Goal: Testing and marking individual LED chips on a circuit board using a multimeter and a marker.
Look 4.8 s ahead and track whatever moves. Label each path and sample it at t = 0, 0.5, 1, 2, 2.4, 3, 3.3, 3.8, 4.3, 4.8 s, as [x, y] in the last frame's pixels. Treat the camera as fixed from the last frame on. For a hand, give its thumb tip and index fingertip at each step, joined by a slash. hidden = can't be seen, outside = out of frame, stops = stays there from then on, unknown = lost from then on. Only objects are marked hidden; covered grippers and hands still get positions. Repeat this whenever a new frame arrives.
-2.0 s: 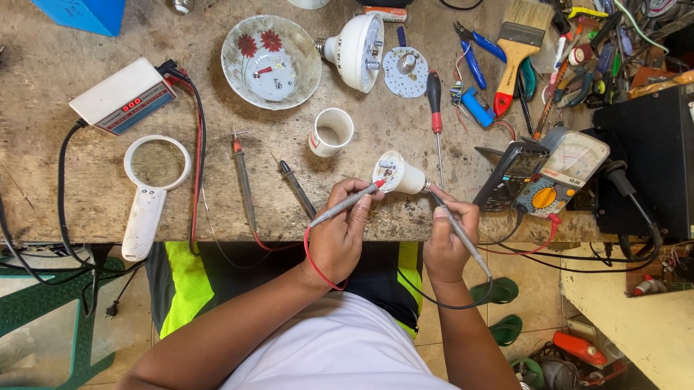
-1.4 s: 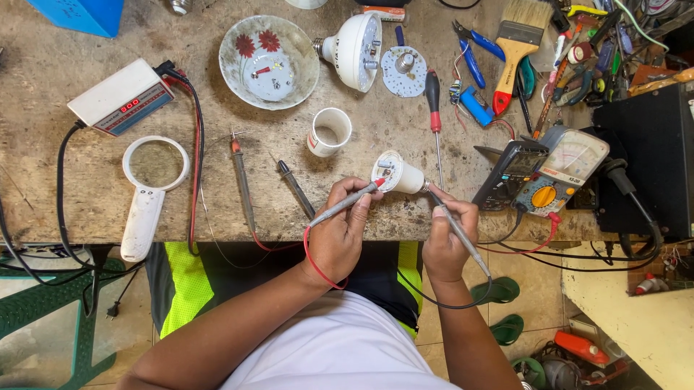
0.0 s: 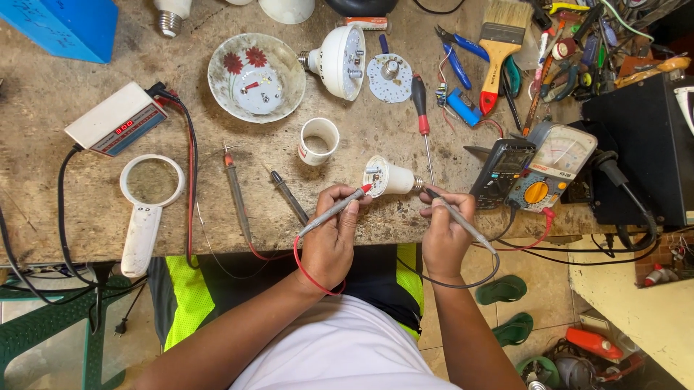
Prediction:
light grey multimeter probe with red tip: [335, 210] [335, 210] [333, 211] [333, 210] [332, 210] [337, 209] [331, 216] [397, 227] [475, 181] [489, 161]
light grey multimeter probe with black tip: [461, 220] [460, 219] [459, 215] [460, 208] [458, 208] [462, 209] [487, 229] [565, 254] [519, 222] [534, 227]
left hand: [353, 203]/[354, 192] [354, 203]/[354, 193] [351, 203]/[352, 192] [351, 203]/[353, 192] [351, 202]/[352, 193] [357, 203]/[356, 192] [349, 210]/[352, 197] [411, 214]/[430, 203] [487, 174]/[502, 159] [513, 153]/[520, 145]
right hand: [437, 201]/[439, 199] [436, 199]/[438, 197] [435, 195]/[437, 194] [435, 190]/[437, 188] [435, 190]/[436, 188] [440, 189]/[440, 187] [468, 208]/[467, 202] [560, 226]/[567, 214] [508, 208]/[528, 205] [511, 214]/[529, 215]

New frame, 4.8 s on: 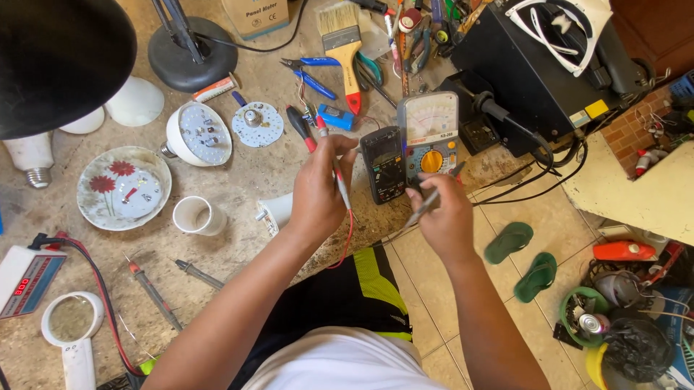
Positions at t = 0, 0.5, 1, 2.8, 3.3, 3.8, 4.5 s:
light grey multimeter probe with red tip: [336, 170] [340, 195] [192, 279] [454, 185] hidden hidden hidden
light grey multimeter probe with black tip: [432, 198] [495, 197] [317, 227] [478, 183] hidden hidden hidden
dark grey tester probe with red tip: [154, 295] [154, 295] [154, 295] [154, 295] [151, 302] [139, 309] [28, 369]
dark grey tester probe with black tip: [201, 275] [201, 275] [201, 275] [201, 275] [201, 275] [205, 284] [363, 194]
left hand: [352, 153]/[353, 144] [358, 169]/[355, 142] [199, 247]/[198, 229] [313, 300]/[282, 270] [144, 313]/[129, 300] [149, 313]/[124, 299] [46, 357]/[10, 344]
right hand: [409, 195]/[421, 190] [499, 172]/[471, 159] [289, 258]/[301, 232] [470, 215]/[451, 202] [415, 69]/[369, 48] [219, 309]/[210, 296] [348, 196]/[341, 186]

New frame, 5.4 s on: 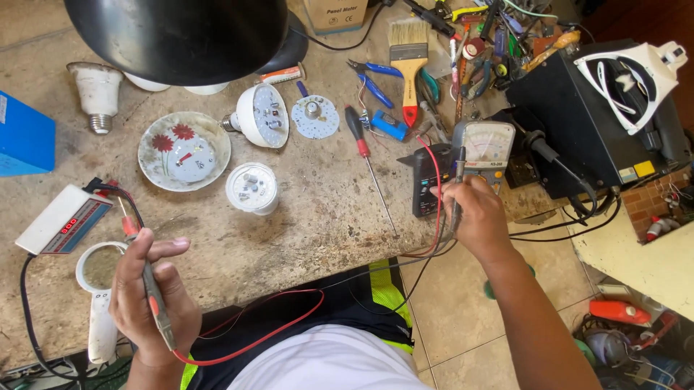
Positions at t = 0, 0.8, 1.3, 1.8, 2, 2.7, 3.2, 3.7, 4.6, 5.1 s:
dark grey tester probe with red tip: [150, 284] [115, 302] [120, 281] [151, 259] [157, 253] [171, 230] [167, 233] [168, 241] [168, 254] [176, 270]
dark grey tester probe with black tip: [457, 195] [305, 181] [259, 166] [269, 177] [283, 188] [276, 195] [280, 196] [296, 183] [302, 192] [299, 215]
small white LED bulb with exposed circuit board: [252, 187] [252, 187] [252, 193] [248, 200] [254, 202] [247, 195] [241, 201] [229, 202] [218, 228] [218, 228]
small white plastic cup: [264, 206] [264, 206] [253, 209] [251, 210] [250, 211] [246, 214] [240, 219] [231, 219] [219, 208] [219, 208]
left hand: [162, 267]/[145, 236] [163, 247]/[154, 230] [167, 241]/[167, 222] [188, 225]/[189, 203] [194, 221]/[195, 200] [207, 200]/[211, 182] [206, 204]/[208, 185] [212, 214]/[210, 206] [203, 226]/[204, 220] [218, 240]/[215, 236]
right hand: [449, 198]/[447, 204] [288, 219]/[307, 180] [226, 226]/[265, 179] [233, 223]/[270, 191] [236, 225]/[280, 198] [236, 226]/[273, 200] [240, 225]/[279, 195] [286, 182]/[290, 158] [293, 190]/[292, 184] [288, 215]/[287, 209]

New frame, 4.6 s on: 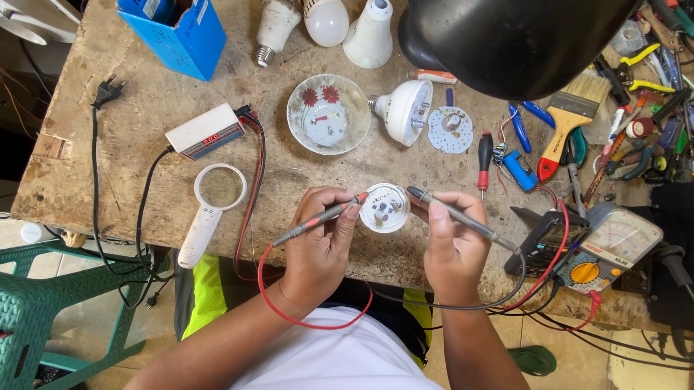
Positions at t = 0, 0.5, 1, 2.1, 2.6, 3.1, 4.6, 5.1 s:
dark grey tester probe with red tip: [320, 219] [317, 236] [320, 239] [325, 238] [324, 232] [347, 202] [338, 203] [339, 204]
dark grey tester probe with black tip: [463, 219] [457, 243] [451, 246] [448, 246] [447, 241] [458, 217] [452, 214] [452, 215]
left hand: [348, 204]/[347, 197] [352, 222]/[350, 216] [355, 225]/[352, 221] [359, 222]/[358, 220] [363, 217]/[360, 215] [374, 199]/[367, 196] [375, 196]/[371, 193] [377, 196]/[372, 192]
right hand: [437, 206]/[433, 198] [426, 229]/[425, 222] [420, 234]/[419, 227] [421, 234]/[420, 226] [419, 228]/[418, 222] [430, 205]/[430, 200] stops

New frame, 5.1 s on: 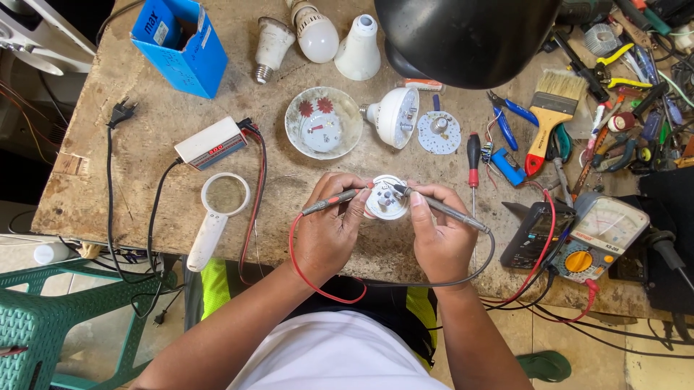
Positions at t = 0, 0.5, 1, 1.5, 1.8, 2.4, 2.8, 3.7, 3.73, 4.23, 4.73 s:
dark grey tester probe with red tip: [335, 200] [336, 199] [339, 195] [327, 208] [324, 227] [331, 229] stops
dark grey tester probe with black tip: [441, 207] [444, 208] [444, 210] [461, 214] [446, 225] [426, 234] stops
left hand: [368, 189]/[364, 186] [369, 189]/[365, 187] [371, 189]/[367, 186] [357, 192]/[359, 186] [331, 210]/[339, 201] [320, 218]/[322, 202] [324, 219]/[315, 200] [305, 221]/[297, 205] [307, 220]/[298, 204] [304, 224]/[294, 208] [317, 230]/[309, 214]
right hand: [416, 196]/[415, 192] [417, 197]/[417, 193] [417, 199]/[418, 193] [439, 198]/[439, 191] [445, 220]/[437, 208] [480, 236]/[485, 222] [623, 214]/[652, 198] [555, 172]/[576, 155] [553, 175]/[574, 153] [618, 171]/[623, 144] [595, 138]/[607, 132]

